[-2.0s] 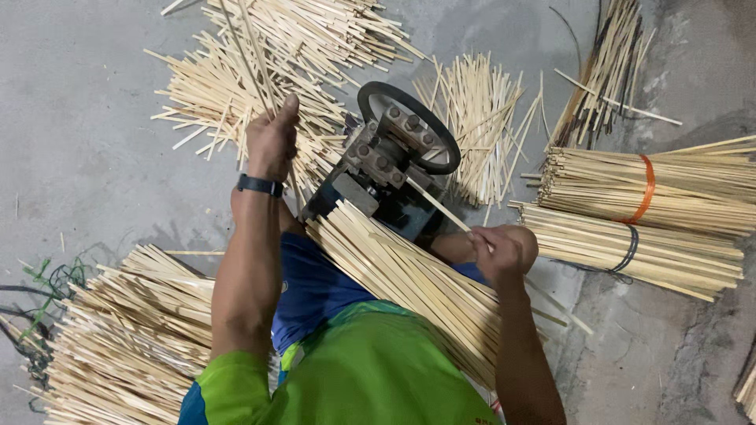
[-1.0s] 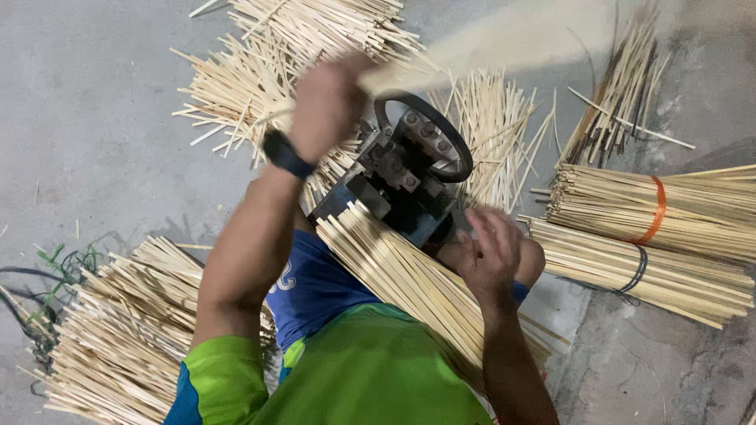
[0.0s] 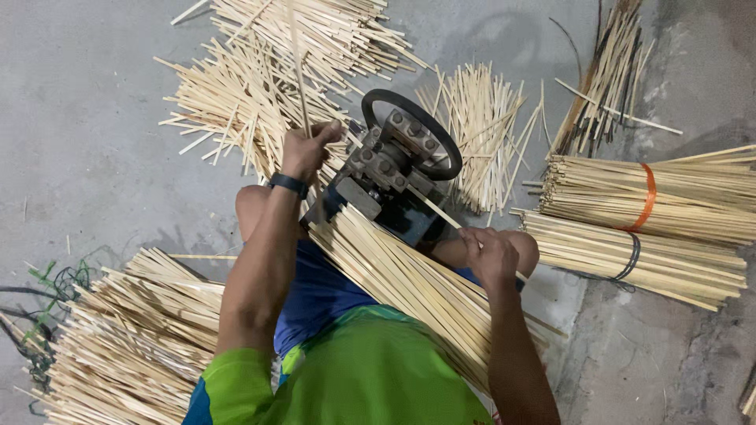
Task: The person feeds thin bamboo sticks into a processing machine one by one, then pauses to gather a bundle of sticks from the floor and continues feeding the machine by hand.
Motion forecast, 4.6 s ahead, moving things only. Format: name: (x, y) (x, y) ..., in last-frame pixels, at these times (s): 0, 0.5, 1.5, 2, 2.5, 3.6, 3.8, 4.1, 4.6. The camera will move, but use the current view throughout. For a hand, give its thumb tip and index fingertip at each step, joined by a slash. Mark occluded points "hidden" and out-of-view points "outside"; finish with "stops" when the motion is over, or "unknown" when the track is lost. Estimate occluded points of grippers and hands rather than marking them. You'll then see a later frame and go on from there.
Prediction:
small bunch of bamboo sticks: (305, 106) (272, 82) (213, 43) (277, 72) (223, 99) (258, 125) (265, 118) (293, 117) (257, 69)
thin bamboo stick: hidden (466, 272) (292, 76) (367, 133) (512, 261) hidden hidden hidden hidden
thin bamboo stick: hidden hidden hidden hidden hidden (483, 276) (505, 268) (445, 221) (315, 96)
thin bamboo stick: hidden hidden hidden hidden hidden hidden (470, 270) (489, 281) (489, 280)
left hand: (335, 122)/(333, 132) (294, 72)/(304, 81) outside/(227, 16) (340, 66)/(355, 55) (270, 93)/(285, 103) (291, 141)/(300, 151) (298, 136)/(307, 145) (326, 128)/(327, 135) (285, 57)/(289, 65)
right hand: (464, 232)/(467, 230) (453, 262)/(452, 260) (440, 230)/(445, 222) (418, 223)/(435, 183) (510, 261)/(510, 259) (468, 267)/(466, 261) (480, 248)/(478, 244) (448, 221)/(450, 219) (445, 235)/(448, 235)

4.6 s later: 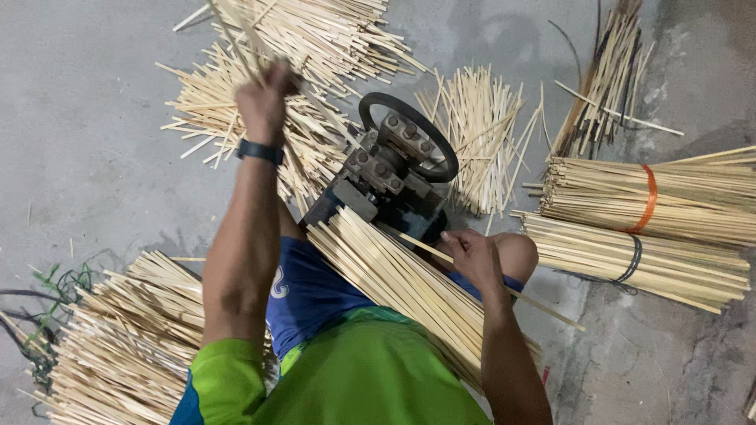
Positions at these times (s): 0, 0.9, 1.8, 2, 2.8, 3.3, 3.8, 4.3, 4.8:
small bunch of bamboo sticks: (254, 71) (201, 76) (240, 36) (413, 179) (295, 111) (252, 75) (239, 103) (261, 102) (282, 92)
thin bamboo stick: (490, 280) (499, 256) hidden hidden hidden hidden hidden hidden hidden
thin bamboo stick: hidden hidden hidden hidden (443, 217) (297, 88) hidden hidden hidden
thin bamboo stick: hidden hidden hidden hidden hidden hidden (515, 266) (434, 207) (319, 98)
left hand: (281, 58)/(286, 66) (224, 52)/(232, 59) (270, 33)/(281, 26) (396, 172)/(400, 169) (330, 117)/(328, 123) (280, 65)/(286, 67) (241, 65)/(262, 63) (288, 88)/(297, 104) (318, 90)/(318, 97)
right hand: (445, 235)/(448, 234) (470, 242)/(473, 229) (449, 226)/(452, 215) (455, 221)/(467, 203) (465, 233)/(467, 230) (440, 269)/(440, 265) (496, 258)/(498, 253) (454, 225)/(457, 218) (434, 254)/(437, 248)

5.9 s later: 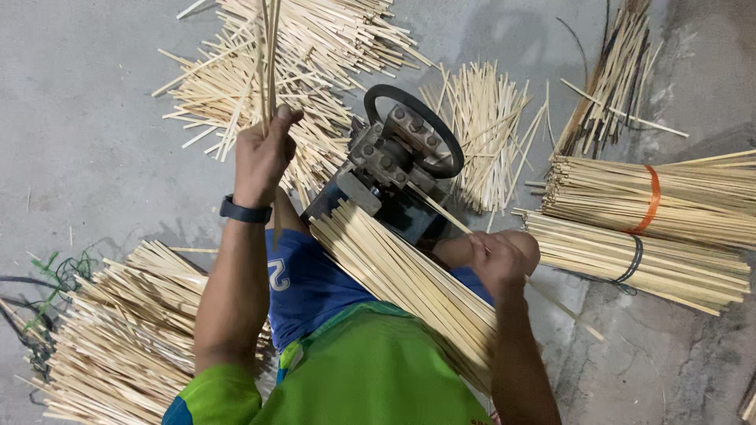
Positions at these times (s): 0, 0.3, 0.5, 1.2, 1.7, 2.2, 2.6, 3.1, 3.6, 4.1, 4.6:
small bunch of bamboo sticks: (268, 106) (272, 120) (301, 137) (235, 128) (270, 100) (274, 98) (267, 86) (275, 86) (296, 105) (252, 86) (244, 94)
thin bamboo stick: (502, 260) (432, 204) hidden hidden hidden hidden hidden hidden hidden hidden hidden
thin bamboo stick: hidden hidden hidden (510, 259) (431, 209) hidden hidden hidden hidden hidden hidden
thin bamboo stick: hidden hidden hidden hidden hidden hidden (444, 274) (509, 274) (421, 192) (293, 112) hidden
left hand: (285, 109)/(304, 121) (293, 133)/(300, 135) (335, 172)/(341, 175) (266, 137)/(284, 147) (293, 106)/(303, 115) (297, 86)/(303, 96) (289, 76)/(290, 88) (297, 78)/(306, 85) (328, 102)/(332, 114) (271, 72)/(288, 69) (259, 71)/(271, 83)
right hand: (474, 236)/(476, 232) (451, 222)/(453, 219) (451, 227)/(462, 214) (487, 242)/(492, 238) (454, 228)/(458, 229) (427, 265)/(426, 259) (434, 272)/(435, 265) (491, 258)/(493, 257) (454, 219)/(454, 217) (450, 273)/(452, 269) (484, 253)/(487, 248)

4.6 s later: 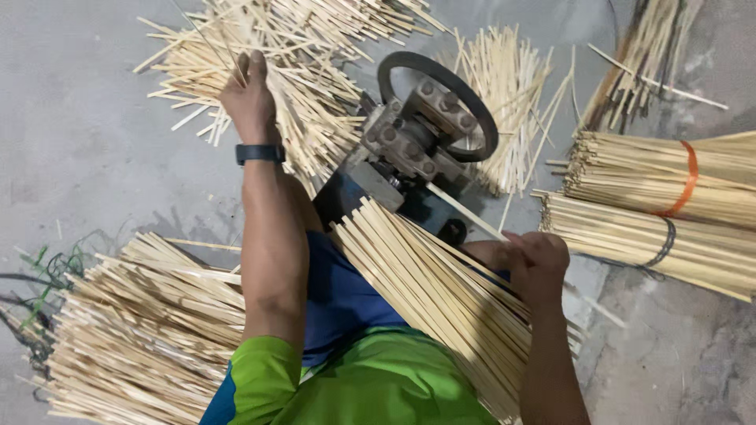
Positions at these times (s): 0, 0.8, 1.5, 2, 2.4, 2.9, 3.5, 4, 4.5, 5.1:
small bunch of bamboo sticks: (240, 77) (298, 85) (408, 75) (314, 77) (308, 78) (271, 82) (303, 72) (569, 226) (276, 71) (316, 88)
thin bamboo stick: (523, 254) (371, 117) hidden hidden hidden hidden hidden hidden hidden hidden
thin bamboo stick: hidden hidden (561, 251) (461, 191) (356, 98) hidden hidden hidden hidden hidden
thin bamboo stick: hidden hidden hidden hidden hidden (533, 251) (365, 109) (643, 124) (556, 260) hidden
left hand: (255, 50)/(268, 63) (332, 67)/(333, 61) (357, 108)/(369, 87) (346, 74)/(334, 90) (338, 66)/(351, 74) (297, 63)/(301, 79) (333, 63)/(340, 75) (508, 225)/(506, 209) (306, 50)/(327, 62) (347, 77)/(349, 89)
right hand: (505, 243)/(507, 238) (474, 210)/(475, 201) (518, 224)/(524, 223) (470, 202)/(471, 195) (462, 253)/(466, 250) (502, 229)/(499, 226) (474, 207)/(475, 201) (556, 179)/(550, 161) (521, 233)/(524, 239) (462, 242)/(464, 240)

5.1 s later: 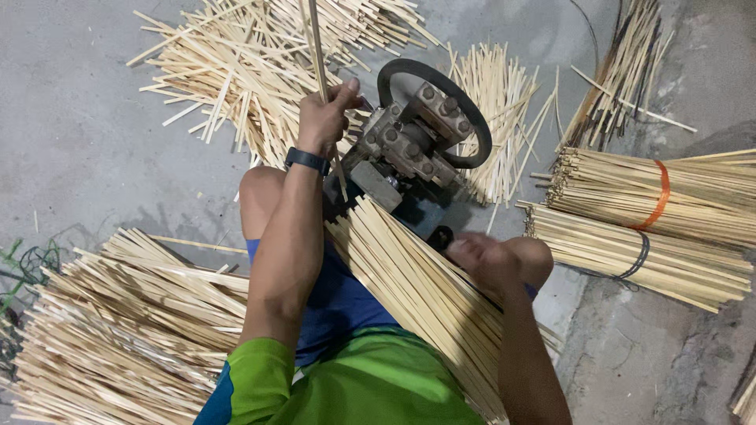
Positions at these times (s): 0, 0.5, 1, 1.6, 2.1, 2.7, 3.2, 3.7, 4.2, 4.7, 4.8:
small bunch of bamboo sticks: (323, 89) (309, 86) (297, 72) (305, 63) (293, 55) (459, 183) (304, 64) (315, 88) (402, 156) (291, 70) (293, 72)
thin bamboo stick: hidden (490, 278) (509, 275) (469, 219) (350, 104) hidden hidden hidden hidden hidden hidden
thin bamboo stick: hidden hidden hidden hidden hidden (513, 253) (467, 212) hidden hidden hidden hidden
thin bamboo stick: hidden hidden hidden hidden hidden hidden hidden hidden hidden (517, 255) (506, 242)
left hand: (354, 80)/(354, 93) (338, 76)/(342, 93) (334, 77)/(338, 90) (349, 88)/(351, 96) (327, 69)/(332, 65) (418, 173)/(430, 163) (345, 85)/(341, 94) (339, 92)/(339, 102) (411, 179)/(412, 169) (330, 76)/(333, 92) (334, 78)/(333, 91)
right hand: (455, 248)/(456, 246) (463, 265)/(463, 265) (500, 270)/(500, 263) (472, 227)/(479, 218) (464, 233)/(469, 223) (492, 241)/(501, 232) (466, 209)/(469, 210) (446, 249)/(448, 245) (499, 232)/(522, 215) (487, 227)/(488, 224) (475, 219)/(477, 213)

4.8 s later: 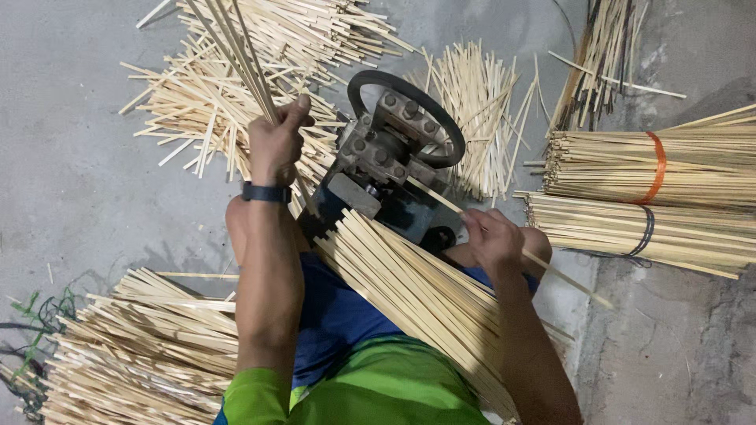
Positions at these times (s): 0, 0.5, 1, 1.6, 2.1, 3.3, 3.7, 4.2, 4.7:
small bunch of bamboo sticks: (266, 100) (289, 98) (225, 100) (282, 105) (226, 91) (206, 98) (221, 102) (273, 107) (252, 92)
thin bamboo stick: (502, 236) (343, 127) hidden hidden hidden hidden hidden hidden hidden
thin bamboo stick: hidden hidden (503, 249) (439, 199) hidden hidden hidden hidden hidden
thin bamboo stick: hidden hidden hidden hidden hidden hidden (505, 279) (477, 227) (321, 116)
left hand: (304, 100)/(309, 113) (326, 97)/(335, 104) (257, 83)/(273, 90) (326, 106)/(327, 114) (261, 79)/(281, 81) (246, 82)/(261, 77) (256, 87)/(274, 89) (313, 110)/(313, 117) (291, 84)/(295, 88)
right hand: (468, 216)/(470, 211) (455, 246)/(457, 239) (485, 241)/(489, 233) (466, 226)/(467, 218) (478, 267)/(477, 261) (453, 275)/(454, 272) (485, 267)/(481, 262) (468, 227)/(472, 217) (461, 237)/(463, 231)

